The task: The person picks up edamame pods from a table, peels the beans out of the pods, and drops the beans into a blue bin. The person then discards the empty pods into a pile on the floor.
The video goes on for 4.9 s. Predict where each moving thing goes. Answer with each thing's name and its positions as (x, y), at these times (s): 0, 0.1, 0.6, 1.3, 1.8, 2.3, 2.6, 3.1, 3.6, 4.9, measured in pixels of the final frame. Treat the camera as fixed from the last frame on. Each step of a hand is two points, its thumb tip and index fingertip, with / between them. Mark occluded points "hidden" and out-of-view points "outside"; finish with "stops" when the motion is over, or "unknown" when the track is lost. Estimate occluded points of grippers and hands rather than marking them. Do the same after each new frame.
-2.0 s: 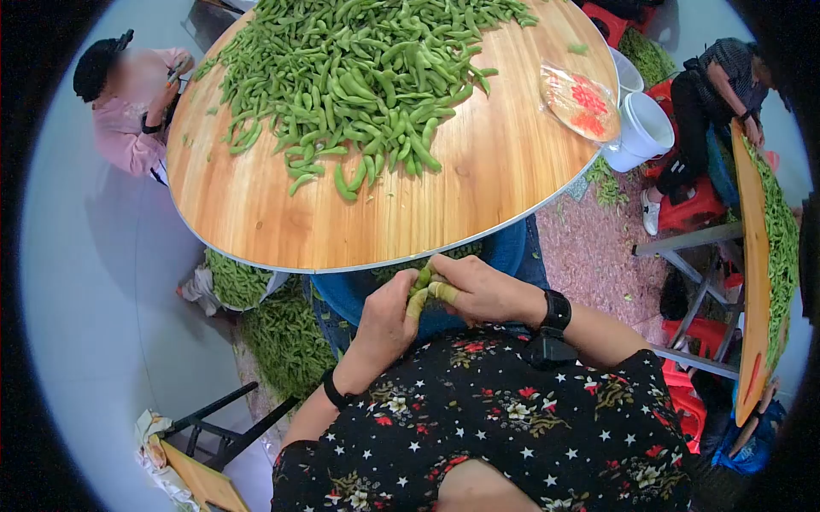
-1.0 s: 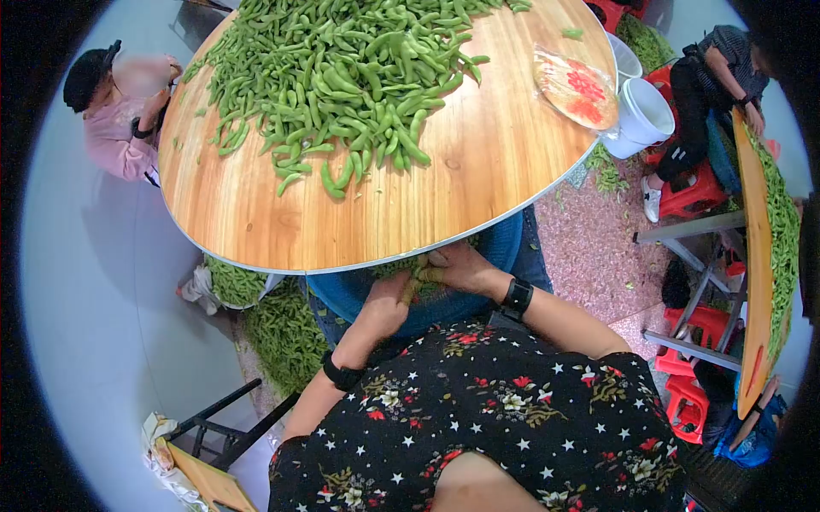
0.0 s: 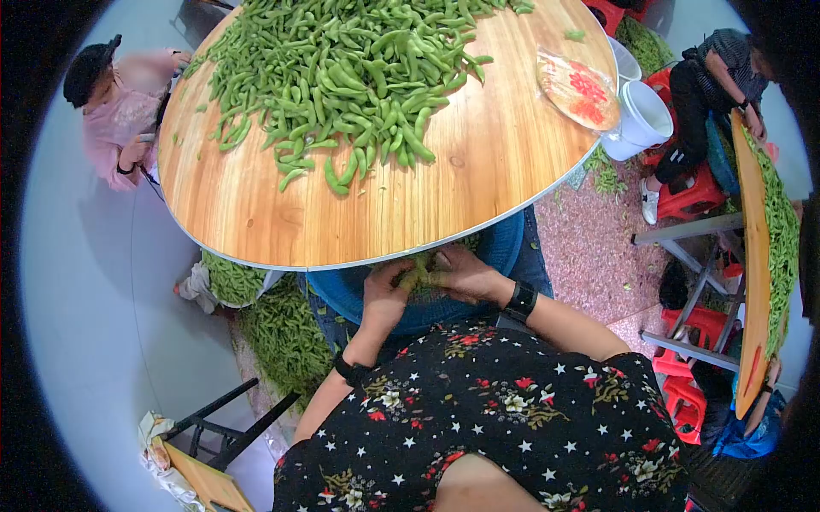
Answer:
green edamame pod: hidden hidden hidden hidden hidden hidden (313, 162) (379, 212) (382, 195) (397, 210)
left hand: (413, 276)/(407, 261) (422, 279)/(413, 261) (422, 286)/(418, 281) (428, 290)/(424, 283) (305, 341)/(291, 323) (295, 143)/(298, 128) (323, 165)/(326, 153) (359, 211)/(365, 195) (367, 216)/(377, 181) (381, 227)/(388, 216)
right hand: (424, 274)/(419, 251) (423, 270)/(420, 256) (430, 262)/(435, 259) (432, 276)/(434, 284) (462, 300)/(457, 292) (432, 170)/(419, 168) (402, 208)/(385, 197) (402, 213)/(394, 218) (401, 219)/(397, 221) (409, 216)/(422, 194)

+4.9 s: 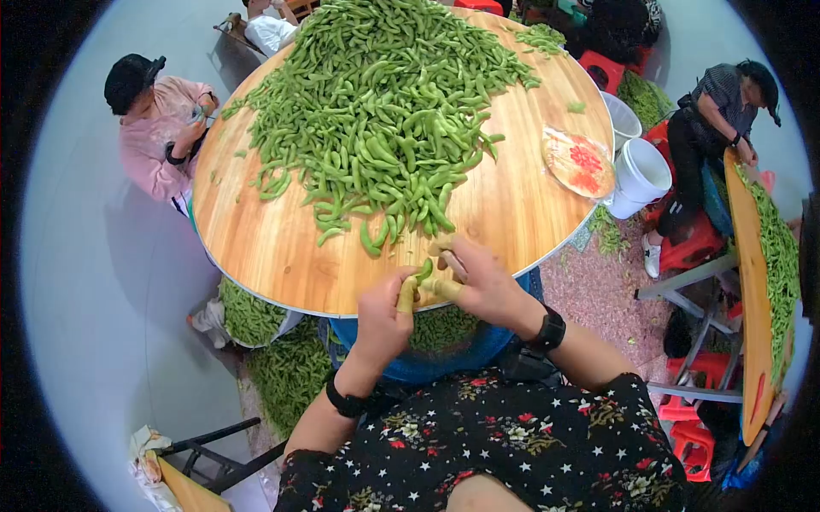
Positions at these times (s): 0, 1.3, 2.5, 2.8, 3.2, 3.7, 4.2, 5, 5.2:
green edamame pod: hidden hidden (440, 276) (437, 280) (432, 279) (442, 298) (448, 314) (435, 310) (428, 306)
left hand: (409, 284)/(415, 275) (427, 219)/(439, 208) (430, 296)/(434, 270) (434, 301)/(431, 280) (411, 286)/(414, 276) (436, 313)/(436, 300) (437, 328)/(436, 323) (427, 322)/(427, 310) (425, 318)/(423, 305)
right hand: (435, 276)/(445, 259) (458, 292)/(454, 293) (449, 279)/(436, 283) (443, 287)/(433, 296) (437, 297)/(440, 298) (445, 299)/(451, 287) (456, 312)/(452, 304) (446, 310)/(442, 295) (442, 313)/(441, 297)

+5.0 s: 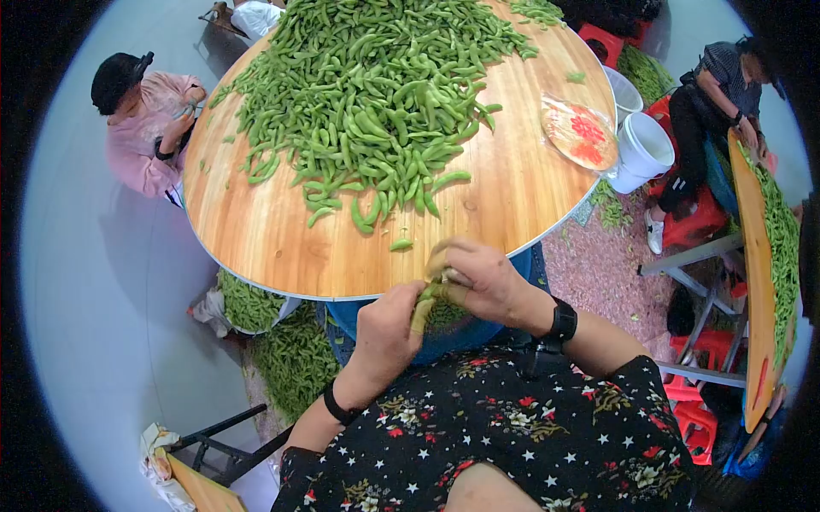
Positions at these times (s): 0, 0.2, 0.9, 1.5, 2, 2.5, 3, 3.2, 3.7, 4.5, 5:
green edamame pod: (432, 291) (424, 287) (367, 345) hidden hidden hidden hidden hidden hidden hidden hidden
short green edamame pod: (401, 244) (401, 244) (401, 244) (398, 245) (414, 289) (416, 287) (417, 292) (422, 299) (433, 319) (427, 328) (432, 341)
left hand: (424, 304)/(423, 290) (421, 299)/(419, 285) (367, 351)/(363, 333) (401, 254)/(394, 243) (404, 303)/(404, 282) (410, 302)/(406, 291) (412, 306)/(408, 296) (417, 312)/(415, 302) (418, 328)/(424, 320) (415, 341)/(417, 334) (430, 350)/(424, 347)
right hand: (443, 290)/(438, 275) (439, 293)/(437, 276) (448, 323)/(475, 318) outside/(552, 509) (449, 306)/(442, 296) (431, 300)/(432, 294) (436, 305)/(439, 293) (435, 303)/(434, 292) (443, 311)/(439, 329) (431, 324)/(430, 318) (445, 338)/(439, 335)

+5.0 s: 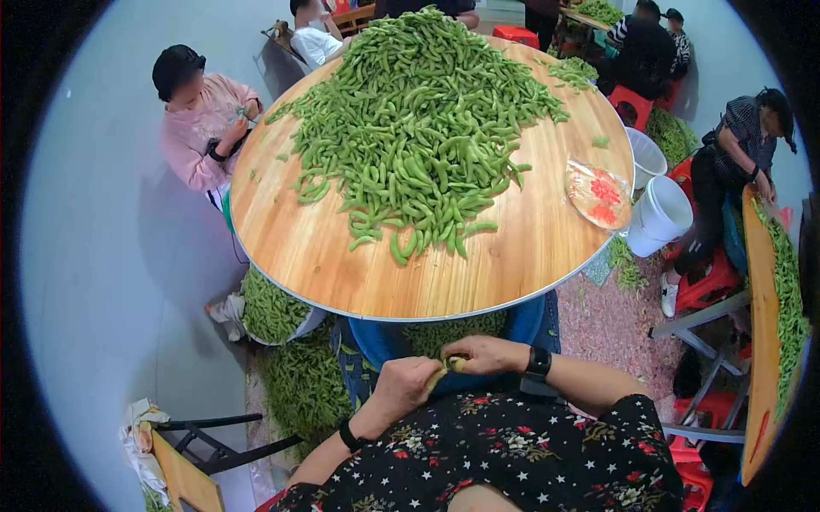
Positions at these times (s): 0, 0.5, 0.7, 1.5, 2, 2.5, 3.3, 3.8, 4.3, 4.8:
green edamame pod: hidden hidden hidden (432, 267) (433, 266) (407, 255) (417, 235) (417, 234) (421, 240) (432, 266)
left hand: (442, 374)/(437, 370) (375, 259)/(368, 248) (395, 196)/(387, 190) (415, 284)/(424, 257) (410, 289)/(419, 248) (399, 263)/(410, 243) (410, 238)/(405, 223) (411, 249)/(415, 233) (410, 252)/(412, 236) (414, 279)/(422, 257)
right hand: (456, 367)/(451, 364) (460, 383)/(462, 378) (457, 398)/(461, 396) (446, 287)/(429, 276) (434, 271)/(428, 260) (425, 254)/(413, 251) (421, 240)/(417, 245) (425, 240)/(423, 223) (433, 241)/(430, 233) (444, 261)/(439, 263)

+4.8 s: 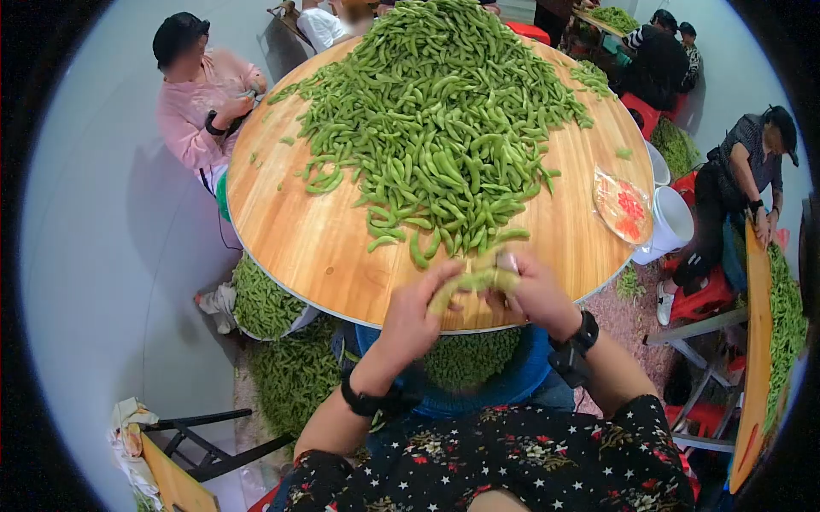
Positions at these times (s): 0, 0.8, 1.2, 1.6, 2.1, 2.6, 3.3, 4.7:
green edamame pod: (471, 278) (457, 364) hidden hidden hidden hidden hidden hidden
curved green edamame pod: (416, 252) (416, 252) (416, 252) (430, 244) (459, 255) (466, 260) (458, 249) (466, 250)
left hand: (451, 291)/(459, 267) (469, 376)/(472, 336) (376, 340)/(377, 318) (411, 253)/(420, 244) (450, 275)/(452, 248) (457, 283)/(459, 248) (452, 268)/(452, 245) (469, 266)/(469, 247)
right hand: (486, 273)/(480, 275) (482, 359)/(471, 347) (477, 373)/(470, 360) (480, 328)/(477, 321) (479, 271)/(465, 259) (480, 269)/(469, 264) (471, 261)/(465, 261) (483, 254)/(488, 243)

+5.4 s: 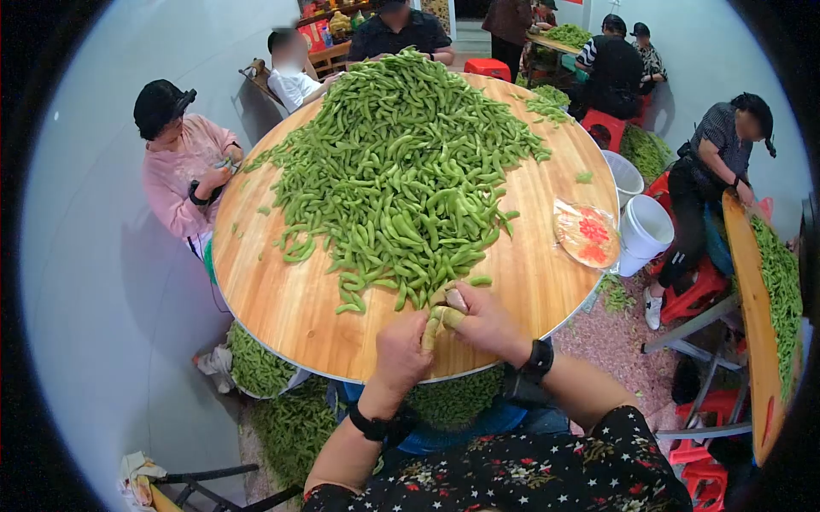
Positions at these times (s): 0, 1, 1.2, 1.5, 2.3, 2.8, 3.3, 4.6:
small green edamame pod: (401, 297) (401, 297) (401, 297) (401, 297) (401, 297) (401, 297) (397, 329) (451, 343)
left hand: (434, 323)/(432, 317) (433, 317)/(434, 304) (443, 329)/(443, 315) (433, 325)/(430, 317) (429, 321)/(430, 310) (447, 385)/(441, 373) (391, 331)/(397, 317) (432, 356)/(441, 342)
right hand: (438, 312)/(440, 309) (449, 312)/(451, 311) (453, 316)/(459, 308) (443, 316)/(451, 310) (460, 382)/(466, 378) (453, 368)/(450, 364) (457, 397)/(452, 396) (461, 340)/(460, 351)

